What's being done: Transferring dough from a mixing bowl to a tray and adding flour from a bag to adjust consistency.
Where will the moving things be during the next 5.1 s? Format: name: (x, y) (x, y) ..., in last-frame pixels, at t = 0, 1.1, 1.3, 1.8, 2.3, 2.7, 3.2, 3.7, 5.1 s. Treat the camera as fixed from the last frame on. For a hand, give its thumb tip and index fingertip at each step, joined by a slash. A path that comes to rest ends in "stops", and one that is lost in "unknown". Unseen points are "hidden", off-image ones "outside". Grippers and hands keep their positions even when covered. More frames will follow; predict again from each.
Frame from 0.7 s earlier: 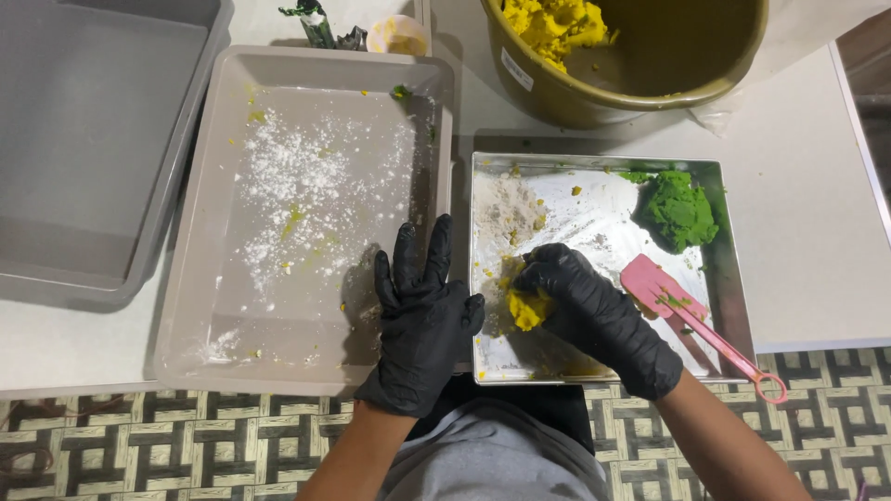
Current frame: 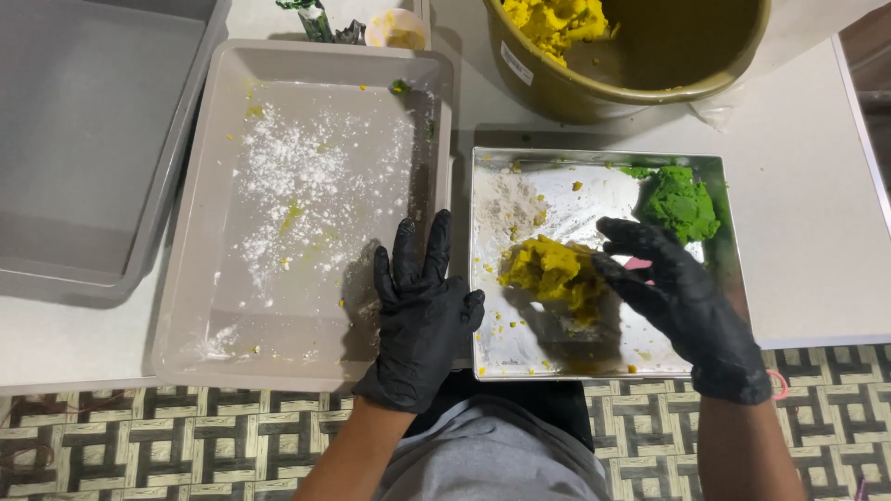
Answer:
yellow dough lump: (551, 273) (550, 277) (555, 274) (527, 266) (541, 274) (519, 275) (530, 283) (529, 274) (533, 269)
left hand: (476, 295)/(455, 307) (485, 290)/(465, 286) (486, 291)/(470, 271) (487, 292)/(462, 281) (480, 297)/(457, 308) (480, 292)/(458, 291) stops
right hand: (598, 272)/(596, 227) (577, 307)/(567, 254) (577, 296)/(571, 249) (546, 313)/(543, 282) (612, 303)/(581, 249) (516, 313)/(519, 243) (551, 304)/(536, 252) (562, 324)/(576, 266) (580, 296)/(576, 245)

